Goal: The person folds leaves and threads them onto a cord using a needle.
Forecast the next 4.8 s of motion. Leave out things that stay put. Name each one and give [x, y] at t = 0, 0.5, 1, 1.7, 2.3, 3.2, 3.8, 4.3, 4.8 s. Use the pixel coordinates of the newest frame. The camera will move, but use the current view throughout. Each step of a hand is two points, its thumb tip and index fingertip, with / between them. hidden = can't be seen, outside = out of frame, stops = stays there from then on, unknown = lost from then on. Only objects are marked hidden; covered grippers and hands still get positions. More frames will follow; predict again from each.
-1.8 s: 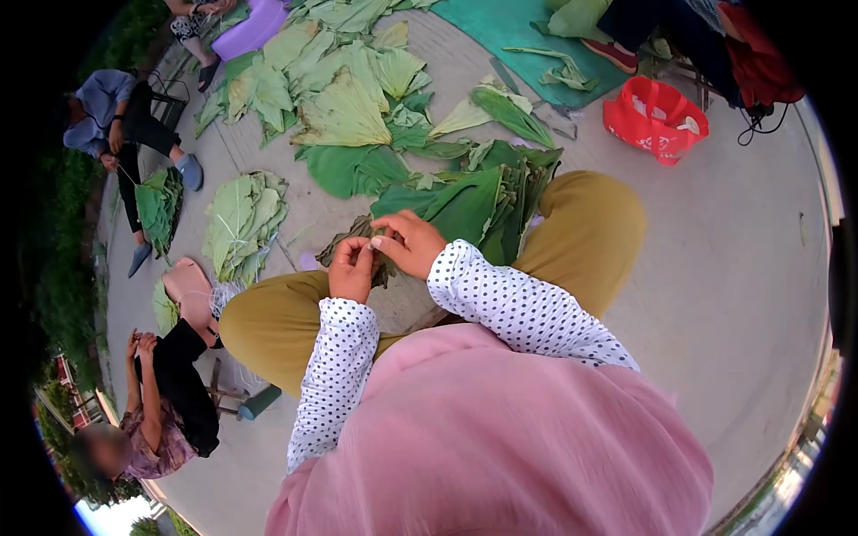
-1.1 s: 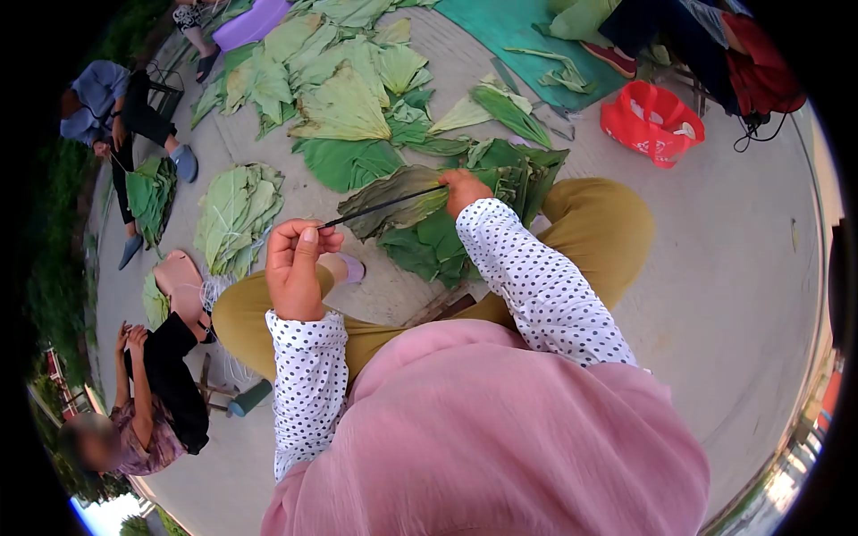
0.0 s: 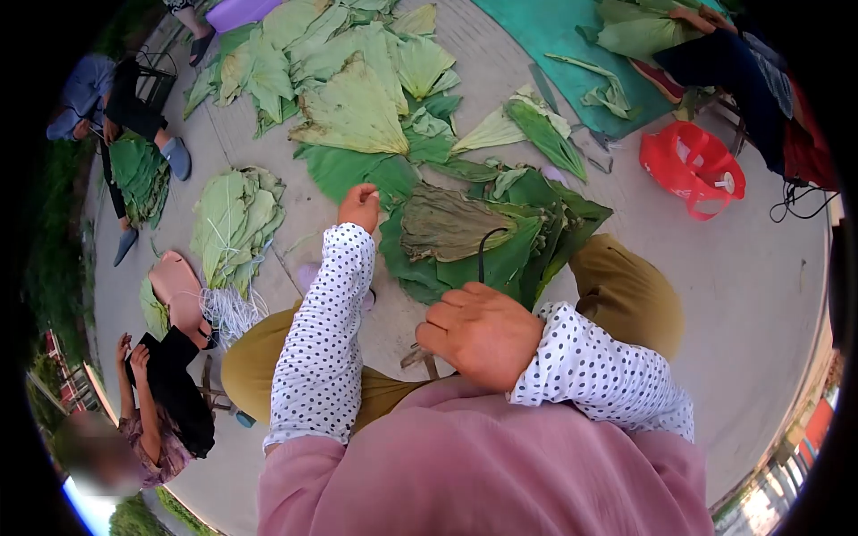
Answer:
black cord with needle: [483, 252] [470, 210] [486, 237] hidden hidden hidden hidden hidden hidden
large yellow-green leaf with brown edges: [351, 110] [349, 99] [307, 149] [389, 335] [412, 336] [407, 337] [430, 315] [392, 290] [379, 318]
small pale green leaf: hidden hidden hidden hidden hidden hidden [382, 413] [381, 395] [397, 405]
left hand: [377, 193]/[375, 190] [400, 143]/[406, 130] [302, 149]/[293, 140] [318, 315]/[297, 289] [306, 314]/[335, 276] [234, 364]/[230, 342] [378, 332]/[343, 285] [313, 310]/[305, 299] [350, 315]/[335, 289]
right hand: [449, 352]/[441, 342] [448, 306]/[444, 293] [447, 338]/[438, 323] [417, 330]/[411, 314] [429, 326]/[427, 317] [433, 295]/[431, 292] [413, 320]/[410, 309] [451, 256]/[453, 243] [400, 313]/[387, 303]

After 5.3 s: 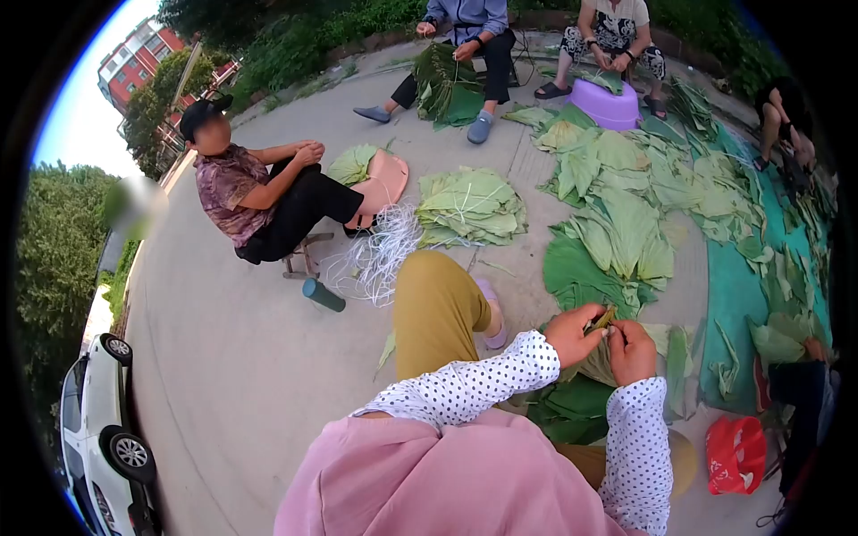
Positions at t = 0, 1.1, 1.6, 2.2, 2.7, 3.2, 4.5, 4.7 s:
black cord with needle: [594, 324] [601, 336] [611, 319] [607, 344] hidden hidden hidden hidden
broad dark green leaf: hidden [591, 373] [578, 349] [575, 409] stops
small pale green leaf: hidden [533, 397] [533, 362] [519, 390] [547, 379] [572, 368] [563, 349] [562, 350]
left hand: [601, 336]/[604, 314] [592, 324]/[591, 322] [596, 301]/[595, 298] [592, 319]/[589, 315] [599, 327]/[607, 314] [592, 332]/[597, 314] [582, 322]/[586, 308] [582, 323]/[585, 308]
right hand: [617, 331]/[617, 325] [608, 336]/[615, 318] [637, 339]/[634, 336] [615, 335]/[613, 325] [609, 330]/[601, 323] [609, 331]/[603, 327] [600, 337]/[598, 331] [600, 337]/[598, 331]

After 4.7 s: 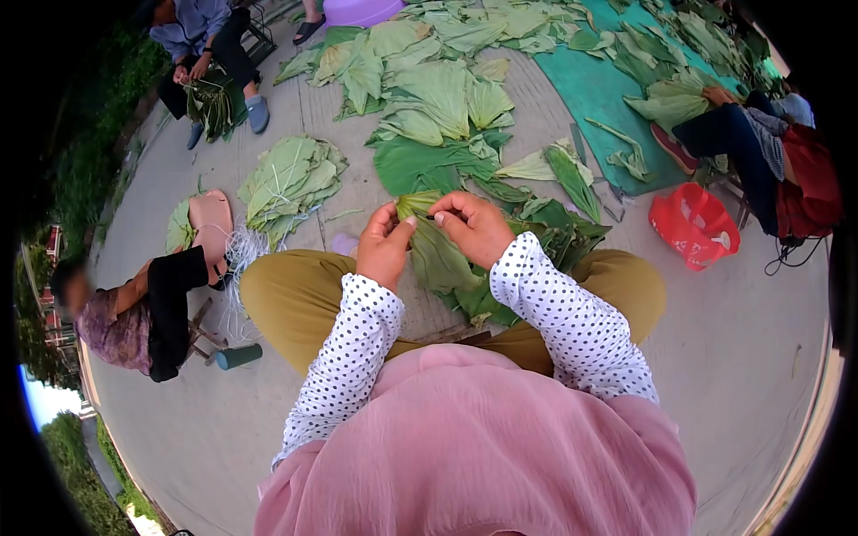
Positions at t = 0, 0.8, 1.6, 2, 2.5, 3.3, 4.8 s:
black cord with needle: hidden hidden [455, 226] [430, 228] [434, 203] [453, 174] hidden
small pale green leaf: [433, 248] [435, 253] [447, 223] [452, 220] [452, 220] [452, 220] hidden
pale green folded leaf: [409, 127] [409, 127] [409, 127] [409, 127] [409, 127] [402, 127] [410, 236]
left hand: [413, 219]/[408, 202] [418, 223]/[421, 214] [395, 223]/[393, 207] [418, 224]/[420, 212] [414, 190]/[410, 182] [424, 145]/[424, 143] [409, 194]/[405, 188]
right hand: [440, 218]/[436, 214] [436, 225]/[443, 216] [522, 233]/[519, 226] [437, 235]/[433, 235] [442, 213]/[442, 211] [458, 177]/[457, 179] [411, 212]/[419, 216]

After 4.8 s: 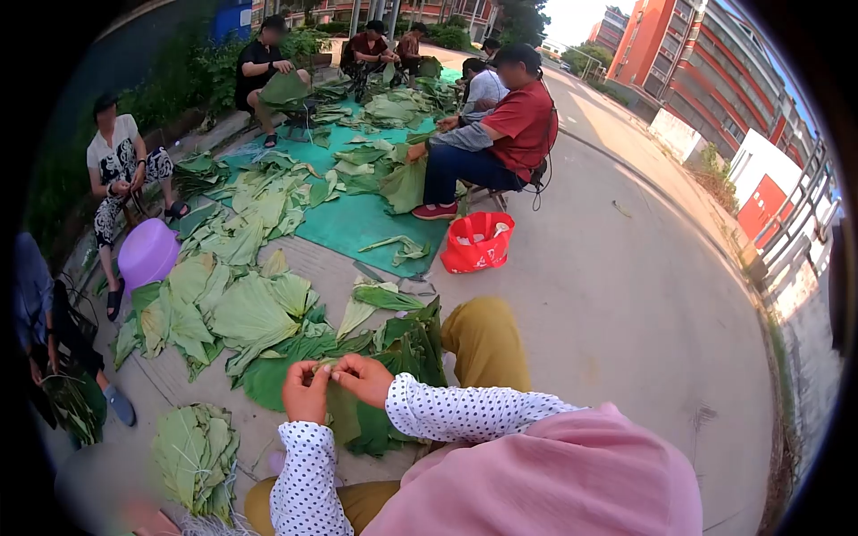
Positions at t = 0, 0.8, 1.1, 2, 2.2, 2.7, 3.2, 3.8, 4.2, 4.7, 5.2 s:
pale green folded leaf: [341, 402] [340, 398] [339, 395] [338, 391] [348, 397] [354, 404] [328, 368] stops
left hand: [324, 367]/[318, 366] [316, 368]/[312, 363] [299, 370]/[302, 368] [310, 372]/[311, 367] [316, 373]/[317, 369] [327, 378]/[327, 374] [325, 375]/[319, 364] [331, 378]/[328, 379] stops

